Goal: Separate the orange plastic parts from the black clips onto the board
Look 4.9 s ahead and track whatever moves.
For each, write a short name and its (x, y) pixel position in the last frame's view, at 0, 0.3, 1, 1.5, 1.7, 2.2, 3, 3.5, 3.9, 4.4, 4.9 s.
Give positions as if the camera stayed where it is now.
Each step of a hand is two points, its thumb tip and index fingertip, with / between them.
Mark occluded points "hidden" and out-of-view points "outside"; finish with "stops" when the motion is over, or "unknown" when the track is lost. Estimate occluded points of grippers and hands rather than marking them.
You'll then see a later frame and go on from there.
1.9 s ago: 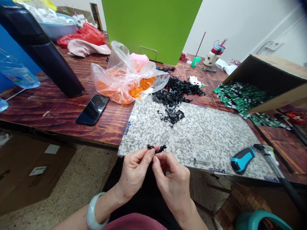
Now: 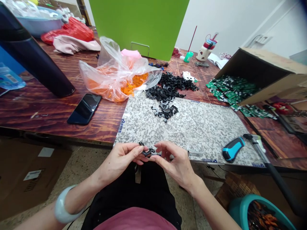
black plastic clip: (148, 151) (145, 151) (145, 145) (143, 145) (141, 136) (137, 129) (140, 133) (139, 132) (137, 131) (131, 136) (137, 144)
curved orange plastic part: hidden hidden hidden hidden hidden hidden hidden (139, 111) (144, 124) (145, 122) (144, 142)
curved orange plastic part: hidden hidden hidden hidden hidden hidden hidden (142, 111) (145, 125) stops
small bunch of orange plastic parts: hidden hidden hidden hidden hidden hidden hidden (138, 102) (141, 114) stops
left hand: (146, 148)/(151, 152) (146, 150)/(150, 153) (143, 149)/(148, 156) (142, 150)/(143, 163) (137, 137)/(141, 146) (134, 132)/(139, 138) (135, 133)/(139, 143) (135, 133)/(139, 140) (134, 133)/(138, 139) (129, 138)/(134, 142) (136, 149)/(140, 153)
right hand: (152, 157)/(155, 148) (152, 154)/(148, 153) (151, 146)/(147, 145) (149, 146)/(148, 154) (155, 120)/(152, 120) (152, 95)/(150, 95) (125, 95)/(122, 86) (133, 105)/(133, 99) (150, 112)/(148, 113) (150, 123)/(150, 125) (149, 144)/(148, 141)

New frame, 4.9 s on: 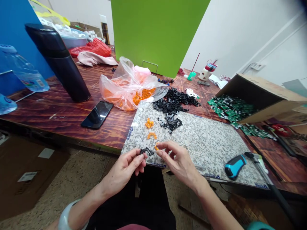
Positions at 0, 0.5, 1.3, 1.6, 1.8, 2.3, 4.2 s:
black plastic clip: (146, 151) (150, 165) (151, 159) (152, 160) (152, 160) (152, 164) hidden
curved orange plastic part: (156, 149) (160, 146) (154, 160) (155, 160) (155, 161) (153, 165) hidden
left hand: (145, 156)/(148, 160) (149, 166)/(151, 175) (152, 166)/(154, 172) (152, 166)/(154, 173) (152, 167)/(154, 175) (150, 170)/(152, 177) (152, 190)/(153, 179)
right hand: (157, 152)/(156, 149) (164, 148)/(162, 147) (159, 163)/(157, 161) (160, 164)/(157, 163) (160, 165)/(157, 165) (156, 169)/(154, 162) outside

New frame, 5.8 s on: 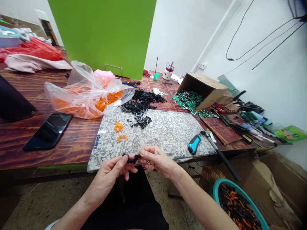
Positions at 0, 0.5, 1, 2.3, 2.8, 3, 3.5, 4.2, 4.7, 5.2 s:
black plastic clip: (134, 158) (134, 160) (127, 158) (127, 158) (125, 163) (124, 167) (126, 172) (125, 171) (126, 161) (126, 170)
left hand: (129, 156)/(136, 159) (128, 159)/(135, 159) (124, 160)/(134, 159) (125, 162)/(132, 162) (125, 167)/(129, 175) (124, 171)/(124, 184) (124, 172)/(127, 184) (124, 170)/(128, 178) (124, 167)/(130, 164) (124, 176)/(130, 183)
right hand: (139, 152)/(140, 162) (164, 132)/(164, 133) (132, 167)/(130, 170) (127, 172)/(126, 172) (131, 167)/(134, 169) (130, 172)/(131, 170) (129, 178)/(135, 174) (130, 175)/(130, 173) (125, 172)/(126, 173) (130, 171)/(128, 176)

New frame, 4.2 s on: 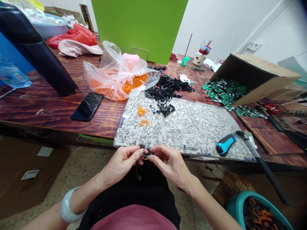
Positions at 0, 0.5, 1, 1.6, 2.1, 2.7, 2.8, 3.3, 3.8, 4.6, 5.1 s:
curved orange plastic part: (144, 122) (144, 122) (144, 122) (143, 122) (155, 125) (156, 130) (154, 131) (141, 142) (140, 145) (143, 152) (142, 156)
black plastic clip: (145, 152) (147, 143) (147, 152) (137, 137) (134, 135) (136, 137) (137, 137) (139, 141) (138, 143) (142, 150) (143, 153)
left hand: (144, 151)/(147, 159) (145, 148)/(150, 147) (144, 156)/(149, 164) (134, 138)/(137, 146) (133, 138)/(137, 142) (131, 137)/(138, 144) (133, 138)/(139, 145) (139, 147)/(142, 155) (139, 149)/(141, 157) (140, 156)/(144, 161) (139, 160)/(142, 166)
right hand: (150, 157)/(150, 155) (147, 153)/(146, 154) (151, 153)/(148, 157) (146, 123)/(148, 124) (155, 128)/(158, 129) (158, 129)/(157, 130) (157, 131)/(156, 131) (148, 144)/(144, 143) (147, 147)/(143, 145) (144, 152)/(141, 150) (145, 156)/(143, 155)

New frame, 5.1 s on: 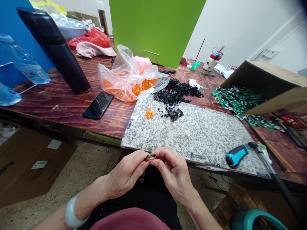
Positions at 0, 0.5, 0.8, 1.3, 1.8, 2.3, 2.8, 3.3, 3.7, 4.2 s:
curved orange plastic part: (149, 159) (149, 162) (149, 163) (150, 162) (150, 165) (150, 166) (151, 163) (153, 162) (151, 161) hidden
black plastic clip: (151, 157) (151, 159) (150, 161) (151, 160) (151, 162) (150, 164) (152, 160) (152, 160) (149, 161) hidden
left hand: (147, 163)/(149, 170) (146, 165)/(150, 171) (144, 167)/(147, 174) (145, 165)/(150, 172) (145, 168)/(148, 174) (147, 168)/(145, 178) (148, 165)/(148, 173) (147, 166)/(153, 163) (147, 167)/(151, 167) unknown
right hand: (153, 160)/(151, 158) (153, 163)/(150, 163) (151, 165)/(149, 163) (152, 166)/(149, 161) (151, 168)/(150, 167) (152, 167)/(150, 170) (153, 168)/(152, 159) (155, 166)/(154, 160) (156, 164)/(154, 159) (239, 148)/(238, 144)

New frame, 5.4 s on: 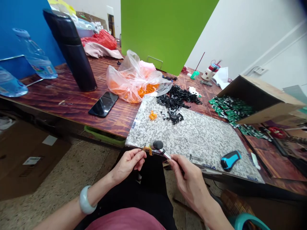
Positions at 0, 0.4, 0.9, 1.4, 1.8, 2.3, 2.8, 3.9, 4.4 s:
curved orange plastic part: (148, 150) (148, 150) (148, 150) (154, 160) (161, 164) (214, 203) hidden hidden hidden
black plastic clip: (147, 149) (147, 149) (147, 149) (152, 159) (159, 162) (214, 203) hidden hidden hidden
small mallet with black handle: (177, 165) (178, 163) (184, 159) (260, 169) (266, 177) stops
black plastic clip: hidden hidden hidden hidden hidden hidden hidden (164, 117) (169, 141)
left hand: (146, 152)/(146, 158) (146, 151)/(146, 159) (145, 153)/(146, 159) (149, 164)/(154, 161) (154, 167)/(160, 163) (155, 186)/(158, 178) (141, 181)/(142, 179) (150, 140)/(155, 140) (172, 145)/(167, 155)
right hand: (175, 164)/(171, 163) (175, 162)/(171, 160) (181, 153)/(176, 154) (250, 157)/(252, 165) (225, 162)/(224, 153) (214, 204)/(213, 203) (220, 212)/(218, 209) (163, 112)/(160, 112) (174, 139)/(167, 136)

